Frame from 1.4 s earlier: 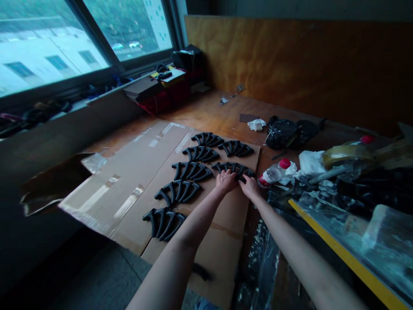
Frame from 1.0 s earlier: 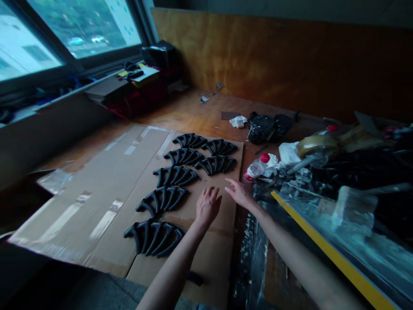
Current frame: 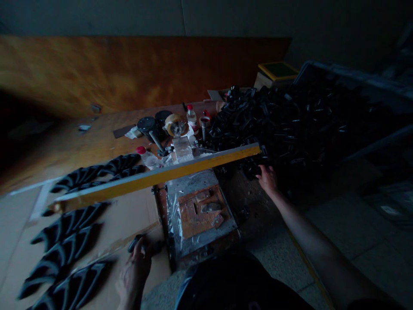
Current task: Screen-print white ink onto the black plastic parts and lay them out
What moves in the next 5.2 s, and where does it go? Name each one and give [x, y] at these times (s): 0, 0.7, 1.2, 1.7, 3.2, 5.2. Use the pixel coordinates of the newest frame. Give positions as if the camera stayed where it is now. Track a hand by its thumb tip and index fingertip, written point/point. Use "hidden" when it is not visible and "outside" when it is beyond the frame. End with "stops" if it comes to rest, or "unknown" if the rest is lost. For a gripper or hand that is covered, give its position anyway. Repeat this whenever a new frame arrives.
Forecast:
hinged printing screen with yellow edge: [177, 168] [177, 168] [177, 168] [189, 161] [203, 202] [208, 148]
small ink squeegee: [183, 149] [183, 149] [183, 149] [183, 149] [196, 212] [175, 150]
black curved plastic part: [141, 245] hidden hidden hidden [130, 256] [130, 256]
black curved plastic part: [253, 171] [238, 179] [197, 210] [197, 210] hidden [131, 257]
left hand: [148, 244]/[141, 241] [154, 226]/[151, 221] [136, 197]/[138, 191] [104, 190]/[117, 182] [173, 227]/[169, 220] [141, 221]/[143, 227]
right hand: [259, 175]/[258, 168] [238, 182]/[238, 177] [199, 200]/[198, 203] [204, 210]/[198, 206] [208, 207]/[204, 211] [216, 193]/[210, 191]

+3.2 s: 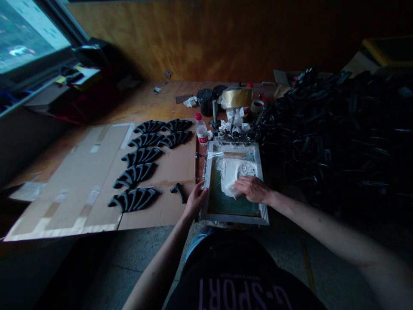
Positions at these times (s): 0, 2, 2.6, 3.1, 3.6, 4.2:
hinged printing screen with yellow edge: [235, 181] [260, 132] [252, 140] [234, 181] [235, 181] [244, 162]
small ink squeegee: [235, 184] [237, 121] [237, 121] [234, 158] [232, 181] [235, 138]
black curved plastic part: hidden [246, 173] [232, 182] hidden hidden hidden
left hand: [207, 189]/[204, 183] [187, 173]/[185, 178] [189, 136]/[202, 149] [207, 186]/[203, 177] [207, 185]/[203, 179] [185, 150]/[201, 151]
right hand: [242, 186]/[237, 188] [252, 178]/[247, 174] [239, 186]/[230, 181] [236, 163]/[235, 154] [241, 183]/[237, 185] [265, 148]/[263, 149]

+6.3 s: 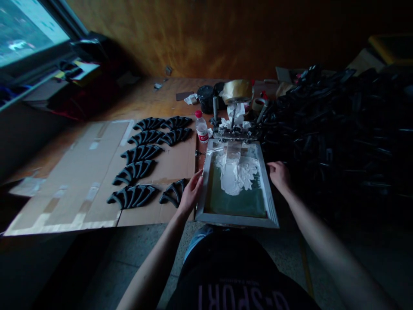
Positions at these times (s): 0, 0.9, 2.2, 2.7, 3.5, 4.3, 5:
hinged printing screen with yellow edge: [236, 179] [234, 180] [254, 131] [254, 131] [234, 178] [236, 180] [264, 129]
small ink squeegee: [234, 154] [234, 188] [238, 118] [238, 118] [232, 159] [235, 154] [241, 120]
black curved plastic part: hidden hidden [162, 212] [163, 208] [165, 202] stops
black curved plastic part: hidden hidden [287, 165] [240, 181] hidden hidden [224, 177]
left hand: [202, 178]/[203, 172] [208, 183]/[204, 176] [168, 203]/[172, 210] [183, 167]/[187, 170] [208, 185]/[204, 179] [202, 179]/[201, 173] [221, 182]/[226, 185]
right hand: [265, 163]/[261, 163] [237, 190]/[234, 190] [274, 169]/[275, 173] [247, 180]/[241, 176] [233, 166]/[233, 160] [235, 159]/[231, 145] [234, 181]/[236, 183]

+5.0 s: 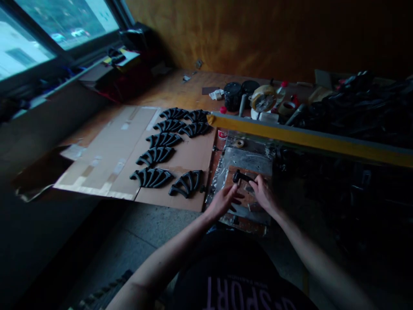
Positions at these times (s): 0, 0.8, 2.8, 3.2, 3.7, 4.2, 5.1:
hinged printing screen with yellow edge: [290, 138] [290, 138] [290, 138] [290, 138] [265, 129] [247, 182] [254, 185]
small ink squeegee: [268, 118] [268, 118] [268, 118] [268, 118] [262, 139] [257, 157] [258, 151]
black curved plastic part: [200, 179] [197, 171] hidden [205, 142] stops
black curved plastic part: [194, 181] [191, 173] hidden [200, 142] stops
black curved plastic part: [187, 183] [185, 176] hidden [195, 143] stops
black curved plastic part: [179, 189] [180, 180] hidden [189, 144] stops
black curved plastic part: [242, 177] [173, 186] hidden [183, 144] stops
black curved plastic part: hidden hidden hidden [345, 183] [256, 187] hidden hidden
left hand: [237, 182]/[240, 186] [183, 187]/[189, 194] [195, 168]/[193, 169] [208, 172]/[205, 172] [215, 125]/[224, 132] [221, 182]/[217, 173] [219, 178]/[218, 171]
right hand: [248, 183]/[250, 185] [196, 183]/[197, 177] [331, 189]/[322, 183] [317, 180]/[321, 178] [252, 188]/[245, 182] [258, 162]/[261, 149] [256, 158]/[255, 142]

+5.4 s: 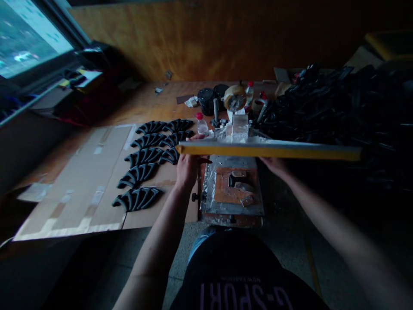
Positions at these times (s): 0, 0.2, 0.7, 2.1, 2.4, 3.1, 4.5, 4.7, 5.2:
hinged printing screen with yellow edge: [252, 146] [257, 129] [257, 129] [240, 178] [245, 160] [236, 178] [256, 128] stops
small ink squeegee: [240, 127] [240, 127] [240, 127] [240, 127] [240, 127] [237, 154] [244, 121] stops
black curved plastic part: [237, 180] [239, 181] [183, 186] [185, 194] stops
black curved plastic part: hidden hidden [301, 172] [276, 150] [231, 183] hidden [237, 180] [215, 191] [175, 196]
left hand: [188, 138]/[202, 139] [203, 149]/[212, 150] [189, 188]/[188, 198] [205, 179]/[207, 174] [194, 149]/[204, 148] [210, 184]/[206, 176] [209, 156]/[217, 157] [222, 188]/[227, 193] [185, 199]/[179, 207]
right hand: [261, 155]/[261, 159] [241, 180]/[245, 180] [299, 171]/[292, 171] [269, 149]/[267, 144] [229, 195]/[226, 182] [240, 160]/[240, 149] [241, 181]/[244, 181] [229, 190]/[232, 190] [334, 161]/[321, 159]

